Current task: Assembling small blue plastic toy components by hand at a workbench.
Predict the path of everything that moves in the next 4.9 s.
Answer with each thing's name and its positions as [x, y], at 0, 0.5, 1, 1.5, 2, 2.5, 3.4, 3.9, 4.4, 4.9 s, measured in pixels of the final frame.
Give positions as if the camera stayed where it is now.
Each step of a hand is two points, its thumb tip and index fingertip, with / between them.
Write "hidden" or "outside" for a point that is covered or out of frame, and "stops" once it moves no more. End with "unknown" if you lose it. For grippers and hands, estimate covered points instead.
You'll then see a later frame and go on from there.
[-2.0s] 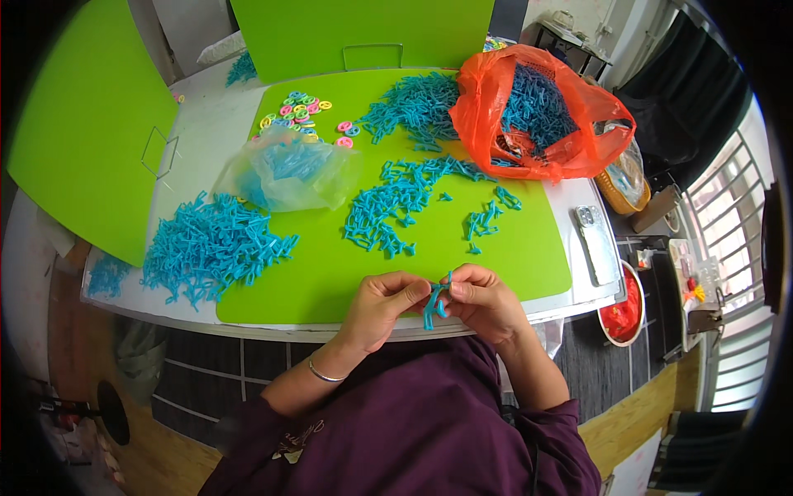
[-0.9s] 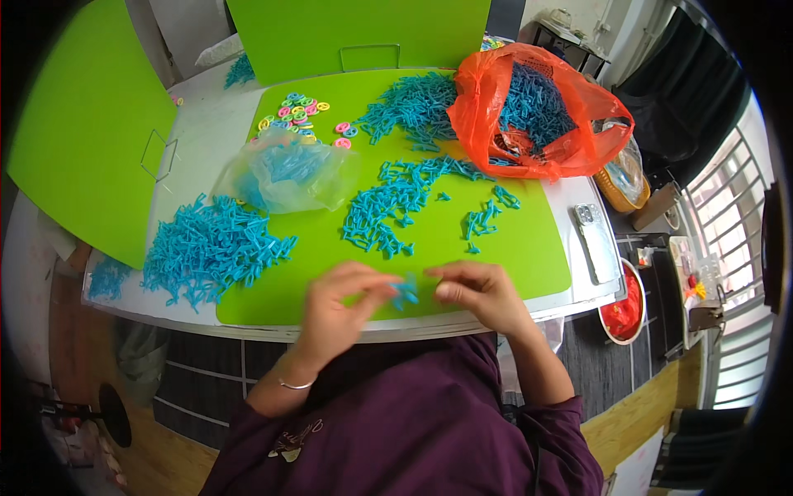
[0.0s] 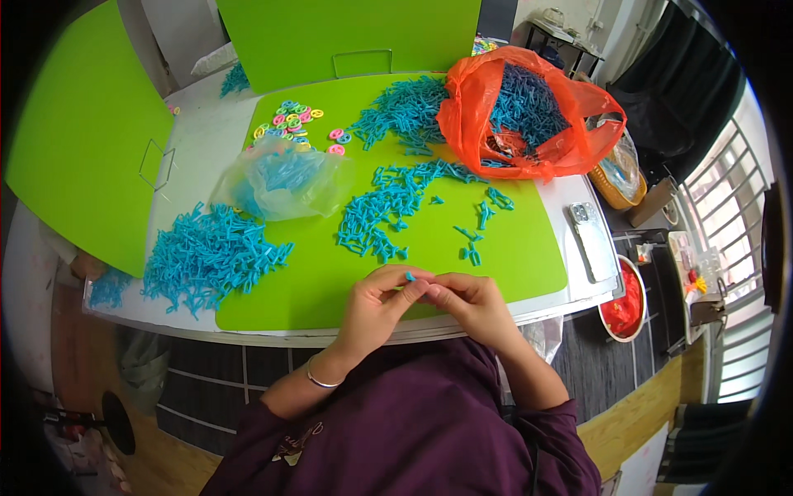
blue plastic fork piece: [410, 279] [406, 276] [423, 291] [429, 297] [423, 289] [398, 289] [404, 291] [437, 312] [431, 315] [433, 305]
small blue plastic pin: [467, 253] [468, 252] [438, 277] stops
blue plastic handlebar piece: [466, 232] [466, 232] [466, 232] [466, 232] [466, 232] [461, 236] [457, 281] [443, 289] [439, 294] [436, 301]
left hand: [418, 284]/[425, 272] [403, 274]/[412, 260] [420, 288]/[435, 277] [425, 296]/[441, 285] [428, 296]/[435, 285] [418, 292]/[422, 287] [423, 300]/[415, 284] [420, 304]/[423, 294] [420, 304]/[422, 297] [421, 312]/[421, 305]
right hand: [435, 285]/[429, 282] [485, 262]/[491, 253] [459, 291]/[456, 280] [461, 297]/[455, 286] [451, 289]/[452, 278] [465, 242]/[467, 229] [459, 284]/[453, 271] [451, 291]/[444, 286] [447, 292]/[441, 287] [439, 309]/[441, 306]

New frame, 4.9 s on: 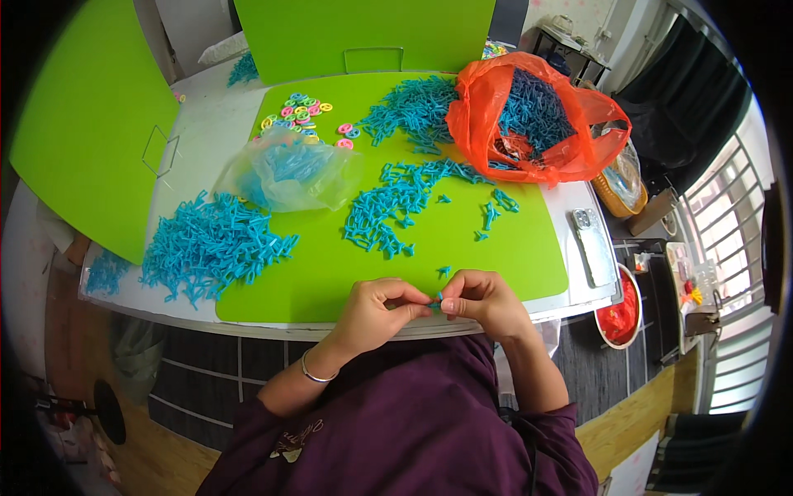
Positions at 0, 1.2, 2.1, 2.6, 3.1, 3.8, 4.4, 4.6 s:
blue plastic fork piece: [436, 303] [410, 262] [416, 265] [416, 265] [416, 267] [416, 287] [418, 288] [423, 293]
small blue plastic pin: [445, 270] hidden [427, 278] [426, 279] [426, 281] [422, 303] [423, 306] [426, 311]
blue plastic handlebar piece: [440, 299] [413, 244] [422, 256] [421, 255] [422, 258] [430, 293] [432, 296] [436, 302]
left hand: [424, 309]/[424, 303] [398, 264]/[409, 257] [405, 274]/[412, 264] [405, 275]/[412, 264] [403, 277]/[409, 266] [408, 293]/[413, 290] [411, 297]/[415, 293] [417, 298]/[417, 294]
right hand: [442, 307]/[444, 304] [454, 279]/[453, 262] [434, 282]/[434, 272] [432, 286]/[432, 276] [432, 286]/[431, 275] [430, 307]/[429, 302] [432, 310]/[431, 305] [432, 313]/[431, 308]

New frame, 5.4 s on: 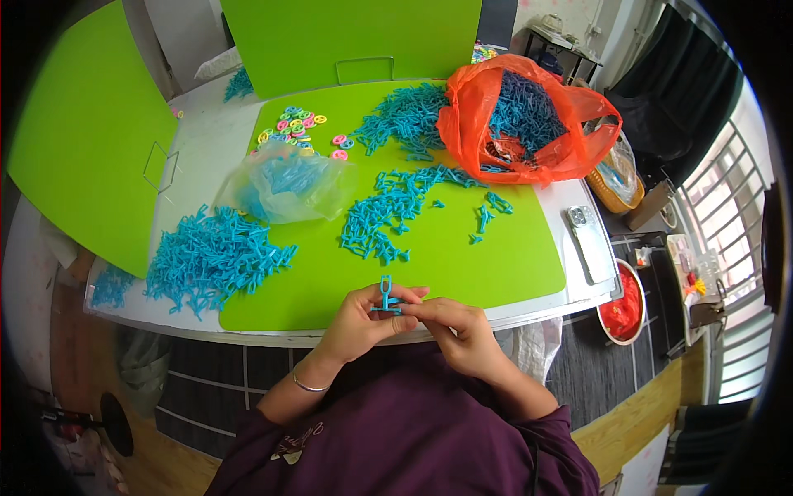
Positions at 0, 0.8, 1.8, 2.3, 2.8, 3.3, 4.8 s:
blue plastic fork piece: hidden hidden [445, 261] [427, 287] [430, 295] [434, 292] [394, 276]
small blue plastic pin: hidden hidden hidden [448, 264] [442, 281] [440, 292] [415, 276]
left hand: [413, 322]/[416, 301] [236, 253]/[228, 224] [424, 274]/[432, 251] [424, 292]/[436, 287] [426, 293]/[441, 292] [427, 299]/[428, 290] [396, 280]/[409, 278]
right hand: [429, 319]/[408, 309] [499, 212]/[503, 204] [453, 251]/[449, 252] [460, 271]/[458, 259] [449, 289]/[454, 277] [449, 287]/[443, 284] [483, 274]/[477, 263]

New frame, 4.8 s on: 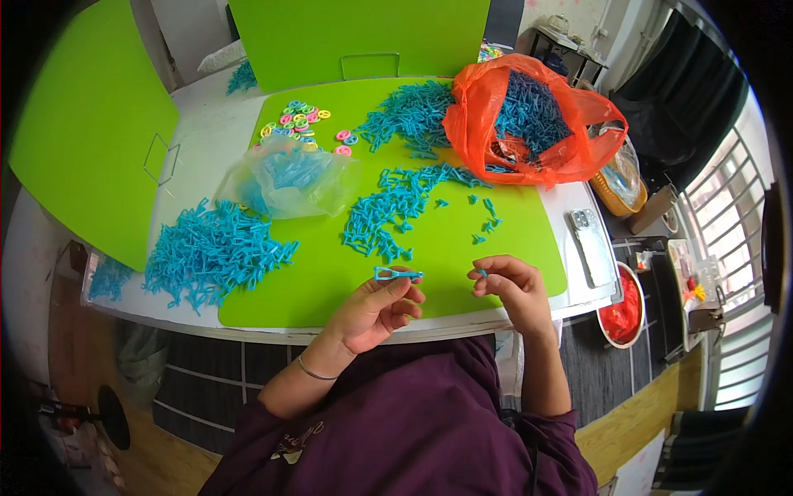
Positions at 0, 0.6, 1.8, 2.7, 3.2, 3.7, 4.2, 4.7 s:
blue plastic fork piece: [396, 274] [438, 302] [438, 298] [439, 298] [423, 271] [425, 276] [427, 273] [422, 280]
blue plastic handlebar piece: [481, 272] [448, 278] [446, 293] [450, 283] [435, 259] [430, 257] [435, 261] [437, 286]
small blue plastic pin: [478, 239] [478, 239] [478, 239] [478, 239] [462, 265] [441, 297] [437, 287] [433, 298]
left hand: [399, 278]/[411, 277] [419, 286]/[429, 282] [428, 303]/[423, 302] [431, 294]/[428, 288] [412, 280]/[428, 278] [413, 280]/[423, 269] [415, 283]/[427, 270] [417, 293]/[423, 284]
right hand: [486, 275]/[480, 263] [459, 276]/[444, 273] [449, 294]/[443, 290] [451, 282]/[444, 284] [478, 245]/[472, 229] [449, 295]/[443, 286] [447, 289]/[441, 284] [440, 299]/[436, 296]

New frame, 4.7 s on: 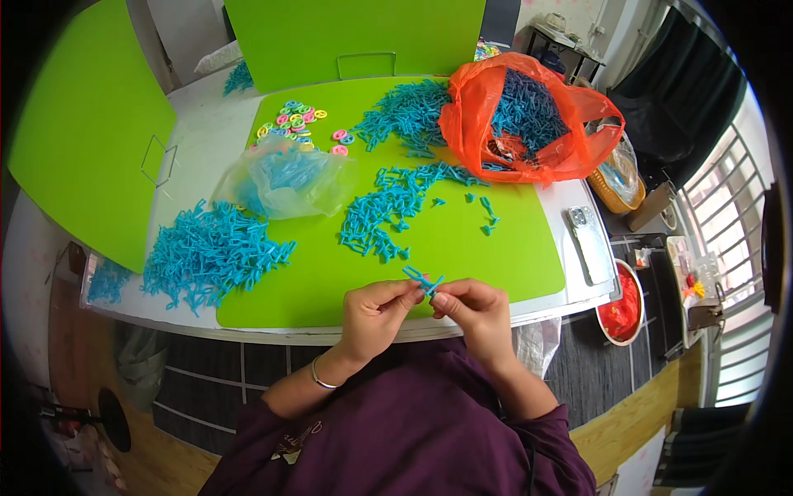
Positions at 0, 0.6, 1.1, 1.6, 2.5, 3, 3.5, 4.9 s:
blue plastic fork piece: [420, 279] [398, 283] hidden hidden hidden hidden hidden hidden
blue plastic handlebar piece: [435, 285] [395, 268] hidden hidden hidden hidden hidden hidden
blue plastic fork piece: hidden hidden hidden hidden hidden [473, 254] [469, 261] [432, 308]
left hand: [415, 293]/[420, 283] [408, 297]/[406, 277] [244, 244]/[242, 218] [284, 249]/[298, 219] [430, 291]/[438, 277] [433, 295]/[439, 282] [438, 296]/[444, 283] [434, 305]/[442, 304]
right hand: [438, 299]/[434, 295] [432, 300]/[421, 293] [450, 189]/[444, 166] [465, 277]/[460, 245] [505, 226]/[509, 220] [492, 267]/[496, 260] [497, 274]/[501, 274] [493, 287]/[492, 276]

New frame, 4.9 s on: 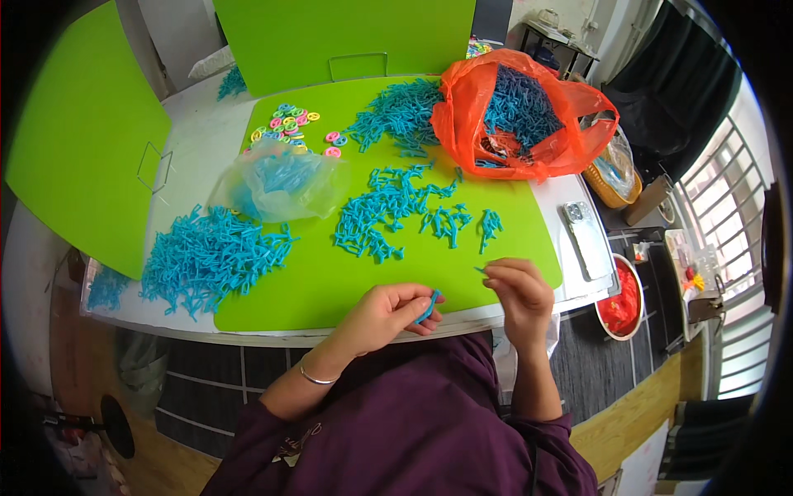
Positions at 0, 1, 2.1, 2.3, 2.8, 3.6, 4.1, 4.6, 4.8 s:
blue plastic fork piece: [428, 308] [441, 297] [416, 298] [419, 297] [416, 317] [416, 288] [412, 271] stops
small blue plastic pin: [481, 270] [449, 295] [434, 298] [437, 299] hidden hidden hidden hidden hidden
blue plastic handlebar piece: hidden hidden [444, 285] [440, 288] [434, 310] [422, 271] [410, 250] stops
small blue plastic pin: hidden hidden hidden hidden hidden [440, 233] [456, 246] [435, 281] [436, 268]
left hand: [429, 304]/[438, 302] [436, 307]/[449, 294] [427, 312]/[426, 301] [430, 313]/[423, 309] [433, 326]/[425, 314] [401, 288]/[419, 288] [399, 274]/[412, 266] [409, 277]/[419, 265] [408, 277]/[418, 267]
right hand: [488, 284]/[487, 274] [453, 305]/[457, 291] [453, 289]/[444, 286] [449, 291]/[441, 290] [440, 312]/[438, 313] [447, 249]/[447, 245] [461, 248]/[459, 244] [443, 285]/[436, 271] [446, 278]/[447, 264]

